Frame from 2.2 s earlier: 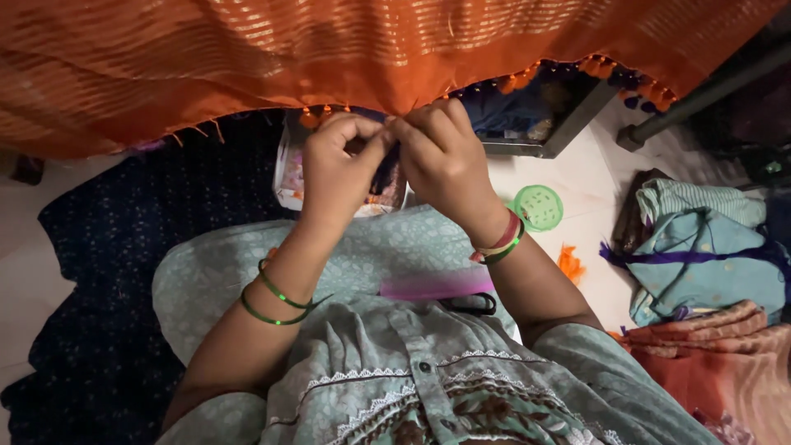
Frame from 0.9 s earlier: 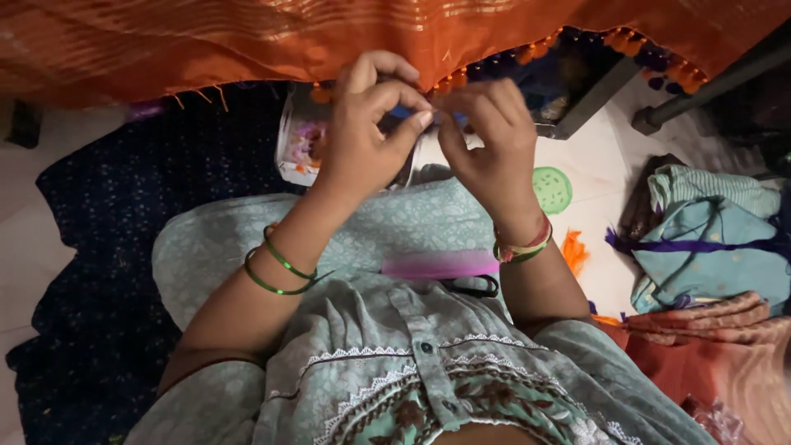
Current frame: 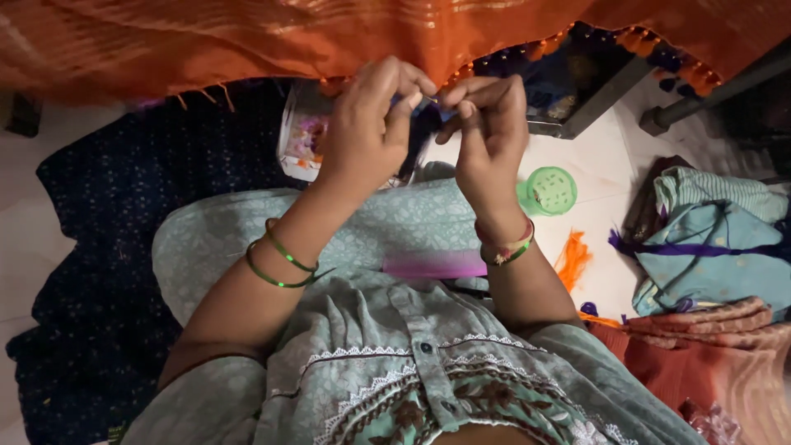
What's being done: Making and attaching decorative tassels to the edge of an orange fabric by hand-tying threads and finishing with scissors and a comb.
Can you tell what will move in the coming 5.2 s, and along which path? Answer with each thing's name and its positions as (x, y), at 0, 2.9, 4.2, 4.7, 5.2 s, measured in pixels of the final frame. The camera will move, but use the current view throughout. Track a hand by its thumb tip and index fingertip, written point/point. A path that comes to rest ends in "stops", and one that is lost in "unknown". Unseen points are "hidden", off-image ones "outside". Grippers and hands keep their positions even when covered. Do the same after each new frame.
black-handled scissors: (462, 288) (462, 288) (498, 255) (456, 198) (518, 172)
purple thread bundle: (419, 133) (401, 147) (379, 140) (370, 161) (376, 132)
left hand: (414, 96)/(406, 96) (409, 112)/(405, 116) (376, 106)/(368, 109) (361, 117)/(354, 123) (401, 78)/(409, 75)
right hand: (461, 98)/(471, 101) (646, 400)/(630, 360) (513, 302)/(517, 294) (472, 243)/(482, 236) (530, 223)/(545, 196)

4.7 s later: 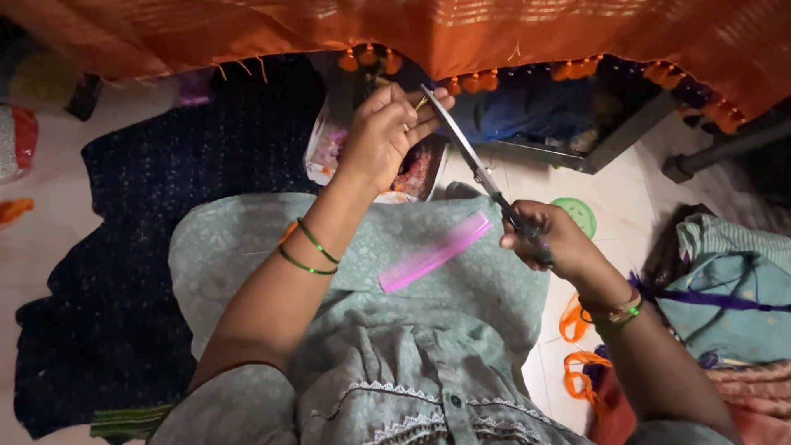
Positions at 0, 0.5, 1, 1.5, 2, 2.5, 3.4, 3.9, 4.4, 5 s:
black-handled scissors: (497, 198) (562, 177) (539, 134) (535, 125) (515, 286) (518, 307) stops
pink comb: (435, 252) (435, 252) (435, 252) (435, 252) (435, 252) (445, 267) (502, 285) stops
purple thread bundle: (413, 155) (417, 128) (423, 145) (424, 141) (390, 152) (407, 165) (432, 189) (461, 211) (461, 176) (420, 195)
left hand: (410, 111)/(403, 115) (449, 77)/(455, 75) (433, 99)/(439, 99) (441, 107)/(440, 110) (395, 120)/(402, 124) (411, 138)/(416, 140) (442, 150)/(450, 156) (474, 215)/(483, 217) (413, 188)/(422, 189) (435, 203)/(441, 152)
right hand: (503, 244)/(512, 239) (560, 231)/(577, 205) (540, 189)/(567, 160) (537, 173)/(558, 145) (505, 314)/(486, 287) (482, 263)/(467, 247) (440, 221)/(440, 213) (411, 213)/(400, 200) (510, 150)/(507, 147) (426, 191)/(430, 180)

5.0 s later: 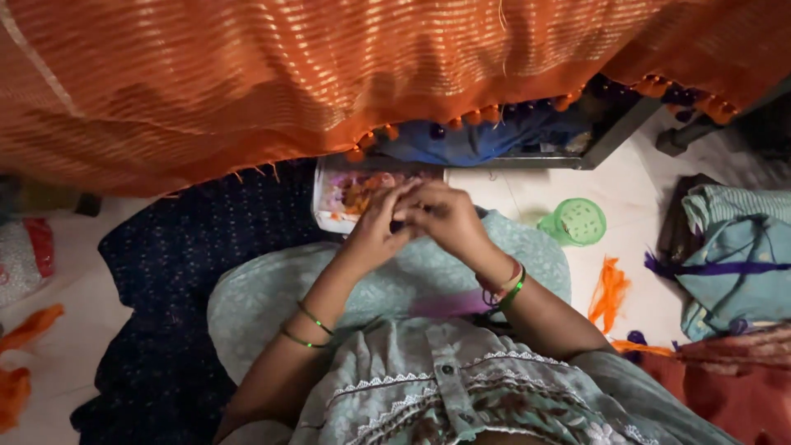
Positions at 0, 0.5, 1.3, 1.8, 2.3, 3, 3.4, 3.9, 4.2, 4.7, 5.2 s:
purple thread bundle: (398, 224) (474, 179) (445, 171) (436, 163) (432, 158) (424, 153) (430, 160) (422, 157) (420, 170) (424, 156) (446, 190)
left hand: (415, 228)/(408, 182) (384, 213)/(385, 212) (417, 152)/(413, 138) (420, 160)/(412, 153) (419, 158)/(413, 155) (419, 158)/(414, 155) (419, 158)/(416, 154) (419, 158)/(414, 151) (420, 162)/(413, 164) (422, 169)/(417, 162) (419, 163)/(415, 153)
right hand: (403, 219)/(404, 209) (592, 122)/(592, 127) (448, 155)/(446, 142) (451, 149)/(437, 138) (453, 146)/(435, 137) (455, 146)/(437, 136) (450, 141)/(437, 135) (439, 152)/(435, 145) (433, 166)/(425, 156) (468, 157)/(491, 136) (500, 270)/(521, 278)

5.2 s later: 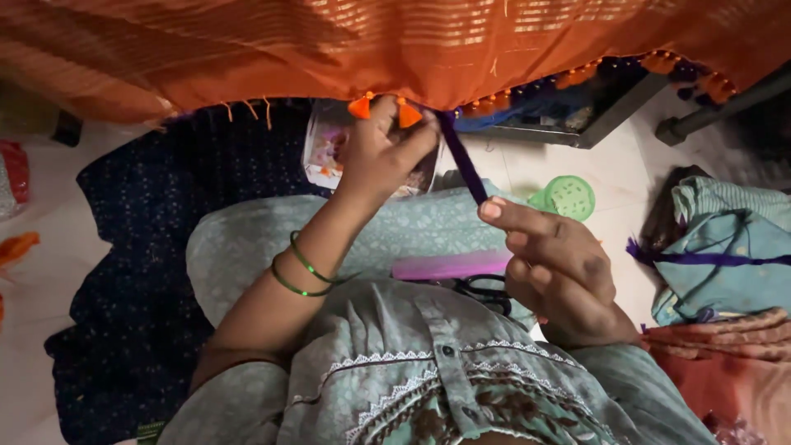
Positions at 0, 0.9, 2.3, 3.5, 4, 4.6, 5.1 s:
purple thread bundle: (461, 158) (441, 134) (481, 154) (420, 152) (422, 149) (441, 157) (425, 173)
left hand: (432, 127)/(429, 115) (389, 131)/(376, 114) (413, 83)/(429, 94) (419, 116)/(433, 121) (415, 126)/(410, 116) (421, 111)/(425, 113) (428, 127)/(444, 129)
right hand: (511, 248)/(536, 258) (495, 190)/(508, 201) (719, 316)/(691, 281) (442, 182)/(441, 173) (447, 104)/(434, 121) (462, 142)/(438, 163) (431, 184)/(417, 201)

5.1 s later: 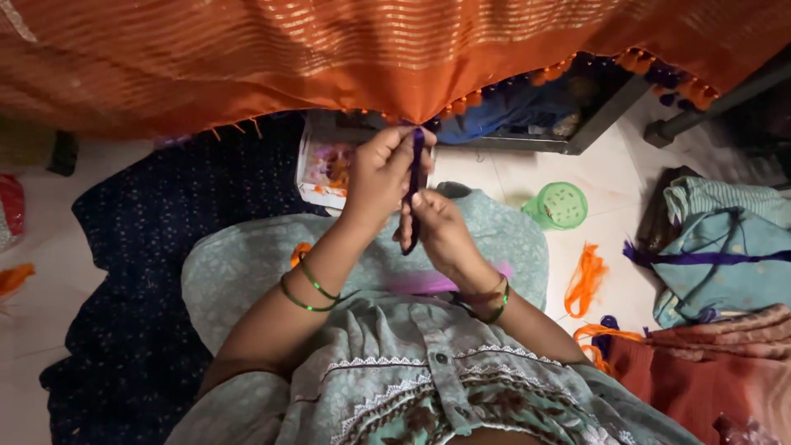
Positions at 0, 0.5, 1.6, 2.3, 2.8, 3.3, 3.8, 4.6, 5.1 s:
purple thread bundle: (414, 183) (415, 164) (402, 162) (394, 169) (397, 163) (406, 167) (408, 155) (416, 157) (413, 174)
left hand: (414, 139)/(429, 140) (412, 130)/(424, 138) (412, 121)/(416, 121) (417, 119)/(421, 116) (416, 117)/(419, 114) (399, 115)/(412, 118) (409, 119)/(420, 123) stops
right hand: (421, 193)/(408, 210) (419, 116)/(409, 129) (494, 39)/(489, 30) (498, 55)/(462, 63) (476, 92)/(457, 97) (542, 167)/(519, 167) (521, 143)/(523, 134) (429, 192)/(425, 138) (429, 199)/(425, 160)

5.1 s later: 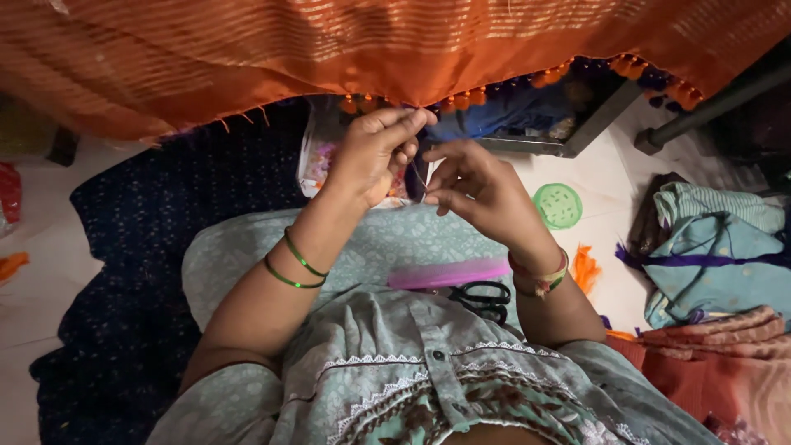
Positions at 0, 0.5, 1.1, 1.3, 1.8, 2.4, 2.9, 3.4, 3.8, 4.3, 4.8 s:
purple thread bundle: (415, 173) (386, 170) (383, 174) (397, 170) (375, 174) (379, 170) (382, 166) (380, 178) (382, 173) (384, 167) hidden
left hand: (418, 115)/(430, 121) (403, 116)/(410, 119) (408, 128)/(412, 129) (410, 132)/(413, 132) (402, 126)/(408, 118) (385, 126)/(388, 107) (396, 116)/(398, 110) (397, 120)/(393, 108) (400, 126)/(395, 111) (400, 122)/(402, 111) (404, 135)/(405, 114)
right hand: (431, 197)/(429, 159) (458, 164)/(459, 145) (456, 139)/(448, 124) (436, 122)/(436, 106) (405, 116)/(397, 110) (390, 89)/(382, 79) (414, 123)/(417, 111) (411, 121)/(411, 114) (401, 96)/(398, 91) (444, 136)/(436, 124) (402, 102)/(407, 93)

